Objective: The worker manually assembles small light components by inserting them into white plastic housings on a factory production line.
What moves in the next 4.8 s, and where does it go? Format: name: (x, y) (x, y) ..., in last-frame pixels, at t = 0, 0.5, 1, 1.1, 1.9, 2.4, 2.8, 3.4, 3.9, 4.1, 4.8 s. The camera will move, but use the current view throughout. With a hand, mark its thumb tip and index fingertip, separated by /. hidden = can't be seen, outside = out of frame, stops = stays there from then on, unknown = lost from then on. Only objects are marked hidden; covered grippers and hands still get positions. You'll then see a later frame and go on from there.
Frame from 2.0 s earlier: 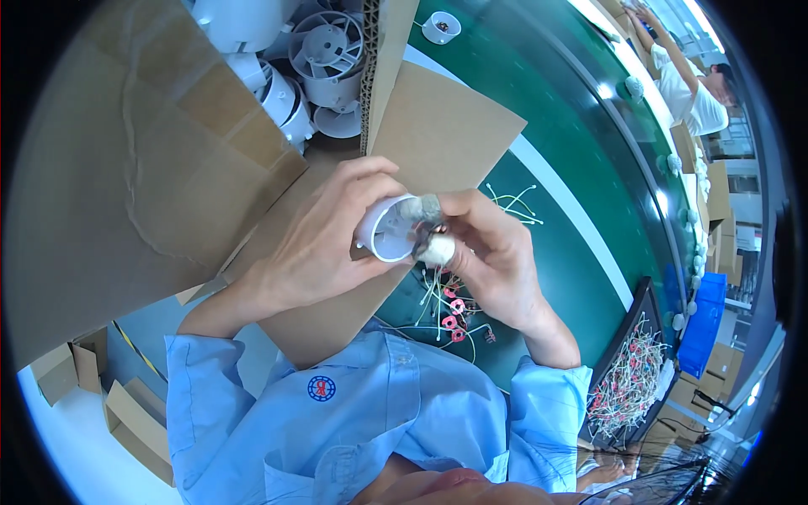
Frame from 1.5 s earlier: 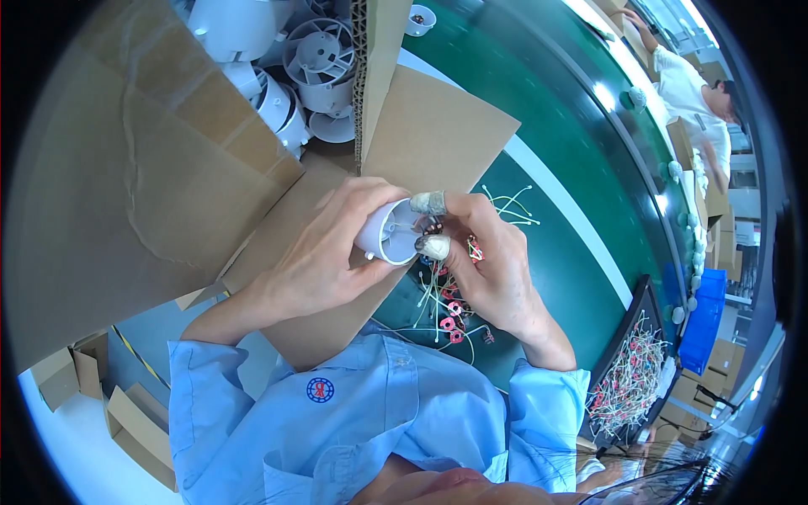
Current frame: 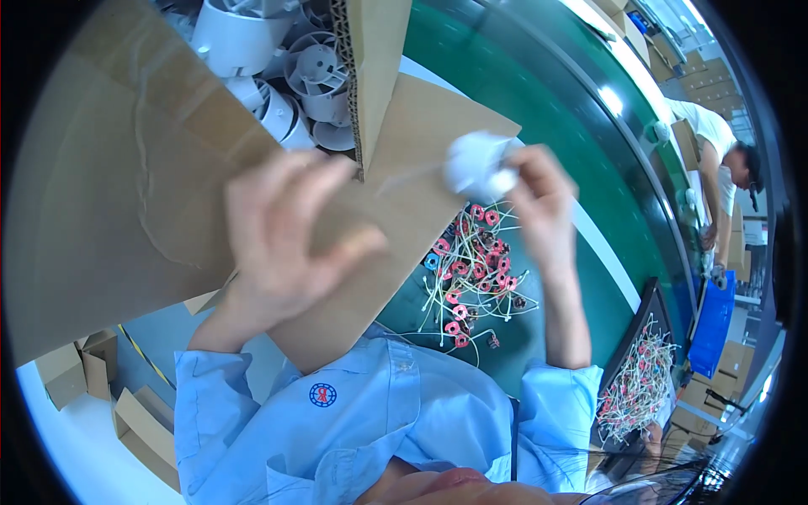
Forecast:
white plastic housing: (480, 167) (552, 129) stops
white plastic housing: hidden hidden hidden (325, 97) (342, 226) (355, 248) (373, 245) (367, 239) (380, 259) (387, 247) (402, 232)
small coil component with white wire: (488, 171) (556, 130) (556, 130) (556, 130) (556, 130) (556, 130) (556, 130) (556, 130) (556, 130) (556, 130) hidden
small coil component with white wire: hidden hidden (492, 213) (520, 209) (568, 230) (542, 214) (480, 209) (459, 206) (406, 247) (426, 247) (430, 233)
left hand: (359, 225)/(342, 167) (297, 113)/(316, 77) (289, 116)/(316, 67) (295, 154)/(320, 105) (328, 208)/(352, 179) (388, 263)/(374, 189) (386, 273)/(387, 209) (397, 260)/(391, 190) (394, 263)/(403, 201) (410, 264)/(408, 191) (420, 254)/(419, 194)
right hand: (496, 178)/(498, 163) (540, 168)/(536, 153) (500, 220)/(490, 200) (522, 217)/(519, 195) (589, 233)/(575, 200) (584, 227)/(549, 172) (526, 227)/(507, 168) (499, 222)/(493, 169) (452, 257)/(435, 215) (441, 253)/(437, 215) (449, 240)/(450, 209)

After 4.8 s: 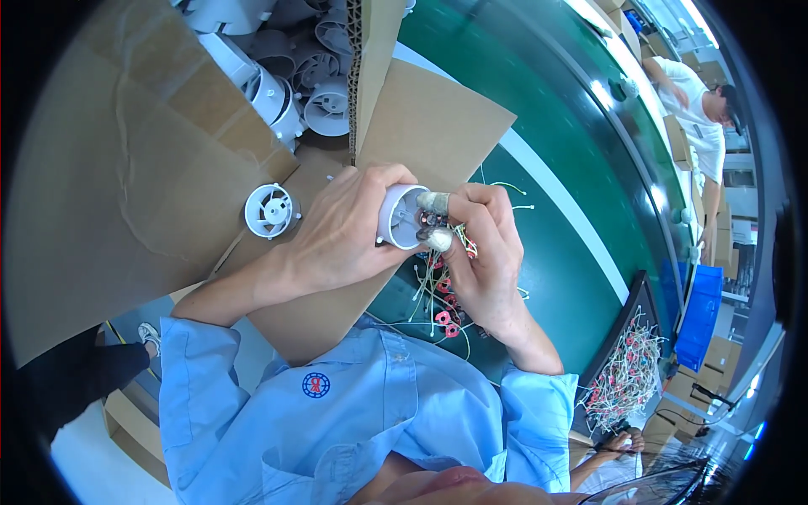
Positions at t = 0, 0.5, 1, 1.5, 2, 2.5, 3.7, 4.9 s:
white plastic housing: (403, 217) (410, 208) (425, 203) (562, 141) (554, 113) stops
white plastic housing: (270, 211) (270, 211) (270, 211) (279, 211) (369, 208) (381, 202) (385, 208) (414, 224)
small coil component with white wire: (431, 220) (411, 213) (416, 203) (504, 145) (557, 113) stops
small coil component with white wire: hidden hidden hidden hidden (472, 197) (529, 186) (530, 236) (437, 230)
left hand: (411, 242)/(412, 179) (406, 238)/(416, 178) (413, 237)/(422, 171) (293, 250)/(282, 218) (375, 243)/(382, 206) (382, 239)/(396, 170) (402, 248)/(392, 148) (408, 248)/(433, 181)
right hand: (442, 228)/(444, 196) (427, 227)/(417, 205) (422, 222)/(420, 200) (573, 147)/(574, 140) (488, 209)/(471, 192) (531, 195)/(525, 174) (536, 257)/(540, 214) (446, 238)/(452, 205)

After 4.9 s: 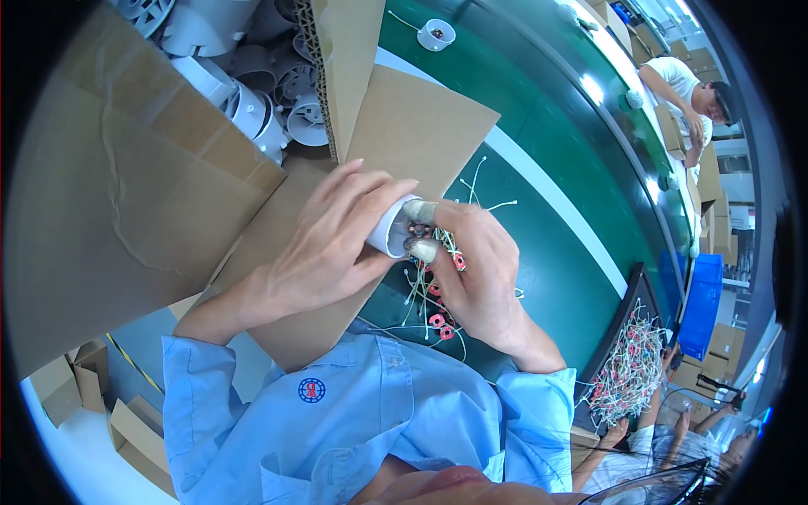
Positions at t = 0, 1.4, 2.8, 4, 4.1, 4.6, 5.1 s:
white plastic housing: (395, 227) (476, 167) (458, 59) stops
white plastic housing: (309, 121) (309, 121) (338, 203) (367, 219) (368, 220) (371, 228) (382, 233)
small coil component with white wire: (418, 231) hidden (461, 59) stops
small coil component with white wire: hidden hidden (526, 171) (456, 270) (440, 270) (415, 273) (409, 234)
left hand: (392, 252)/(410, 184) (331, 213)/(333, 164) (344, 234)/(335, 221) (378, 251)/(380, 184) (377, 252)/(381, 185) (379, 250)/(390, 183) (399, 253)/(406, 181)
right hand: (428, 239)/(430, 206) (493, 187)/(494, 169) (522, 182)/(524, 159) (473, 284)/(474, 262) (464, 282)/(462, 258) (444, 278)/(432, 262) (433, 240)/(419, 210)

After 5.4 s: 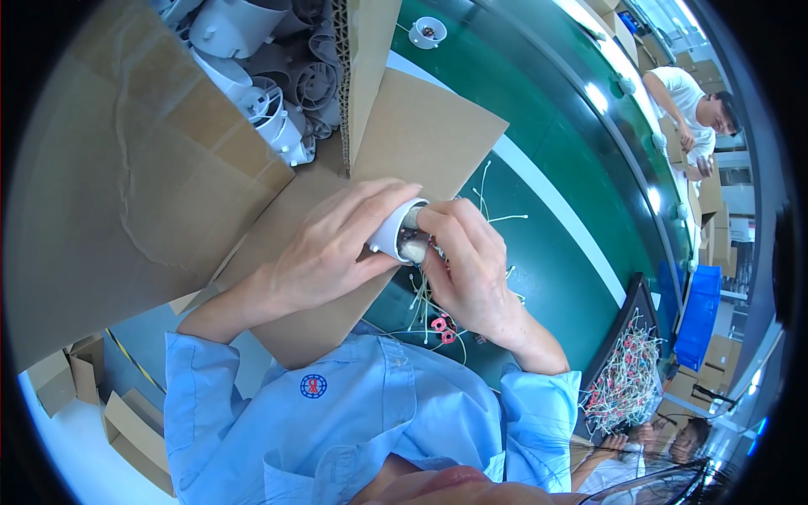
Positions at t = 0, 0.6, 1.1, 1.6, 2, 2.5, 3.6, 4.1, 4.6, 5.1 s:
white plastic housing: (399, 230) (400, 234) (540, 164) (559, 140) stops
white plastic housing: hidden hidden hidden hidden hidden hidden (329, 194) (403, 230) (400, 245) (403, 237)
small coil component with white wire: (408, 234) (406, 236) (510, 172) (564, 140) (564, 140) (564, 140) hidden hidden hidden hidden
small coil component with white wire: hidden hidden hidden hidden hidden (498, 235) (585, 201) (566, 224) (571, 230) (565, 239)
left hand: (395, 255)/(412, 189) (397, 256)/(412, 196) (315, 197)/(323, 159) (327, 138)/(337, 106) (318, 186)/(328, 159) (313, 169)/(327, 139) (323, 212)/(337, 177) (390, 256)/(425, 215) (404, 280)/(407, 209) (401, 283)/(424, 206)
right hand: (424, 247)/(418, 223) (421, 237)/(413, 217) (551, 174)/(551, 163) (526, 247)/(524, 232) (493, 254)/(496, 234) (496, 244)/(501, 229) (582, 211)/(579, 191) (571, 230)/(567, 194) (567, 244)/(568, 202) (580, 259)/(558, 209)

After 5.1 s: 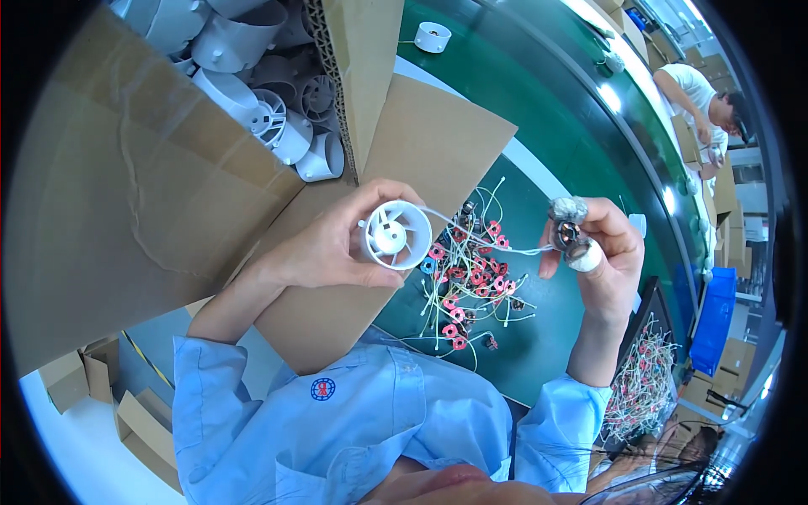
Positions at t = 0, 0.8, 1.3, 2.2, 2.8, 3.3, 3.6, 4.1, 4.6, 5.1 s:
white plastic housing: (396, 235) (393, 234) (395, 232) (393, 231) (394, 224) (493, 199) (581, 171) (493, 76) stops
white plastic housing: hidden hidden hidden hidden hidden hidden hidden (307, 207) (322, 206) (369, 252)
small coil component with white wire: (568, 234) (505, 225) (441, 197) (394, 241) (420, 235) (557, 222) (600, 219) (640, 218) stops
small coil component with white wire: hidden hidden hidden hidden hidden hidden hidden (482, 223) (553, 202) (569, 204)
left hand: (395, 284)/(419, 203) (400, 264)/(419, 206) (404, 274)/(410, 193) (392, 253)/(412, 188) (399, 245)/(403, 186) (376, 245)/(362, 181) (302, 176)/(326, 149) (294, 206)/(321, 183) (319, 221)/(344, 184) (355, 263)/(388, 215)
right hand: (585, 254)/(561, 203) (509, 243)/(501, 207) (449, 215)/(445, 156) (416, 251)/(411, 228) (403, 234)/(409, 212) (488, 211)/(504, 194) (570, 160)/(575, 158) (479, 237)/(487, 222) (553, 212)/(552, 191) (573, 216)/(565, 185)

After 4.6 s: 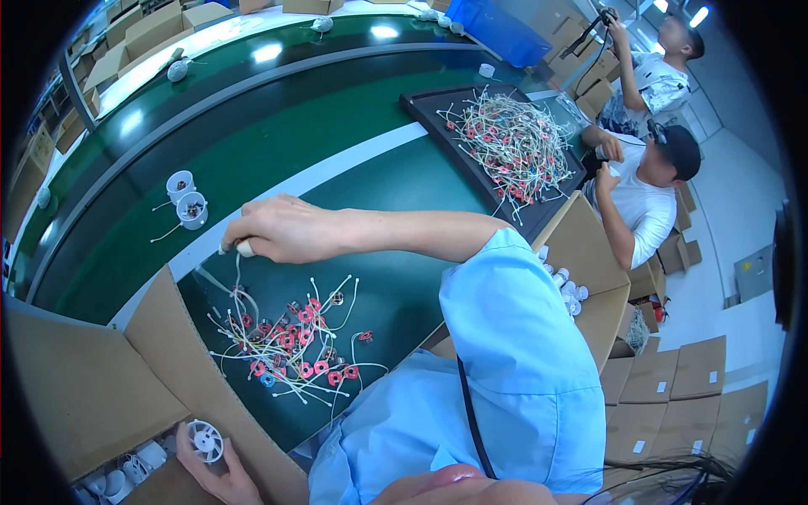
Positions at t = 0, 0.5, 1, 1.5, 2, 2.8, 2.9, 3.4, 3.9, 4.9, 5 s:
white plastic housing: (203, 442) (230, 437) (237, 417) (214, 408) (210, 389) (202, 407) (207, 409) (197, 413) (204, 386) stops
small coil component with white wire: (235, 245) (224, 244) (199, 348) (217, 215) (207, 268) (187, 292) (189, 292) (196, 301) (205, 292) (212, 350) (227, 376)
left hand: (217, 446)/(188, 422) (244, 444)/(198, 420) (260, 433)/(217, 387) (243, 417)/(194, 384) (242, 395)/(175, 357) (226, 421)/(178, 382) (227, 418)/(179, 382) (224, 426)/(174, 390) (232, 388)/(174, 367) (231, 393)/(182, 365) (233, 390)/(181, 363)
right hand: (245, 248)/(225, 243) (233, 247)/(210, 242) (211, 361)/(194, 361) (225, 222)/(209, 204) (217, 285)/(190, 250) (197, 292)/(181, 287) (197, 294)/(182, 289) (205, 305)/(187, 296) (215, 299)/(191, 274) (220, 354)/(188, 342) (233, 368)/(200, 364)

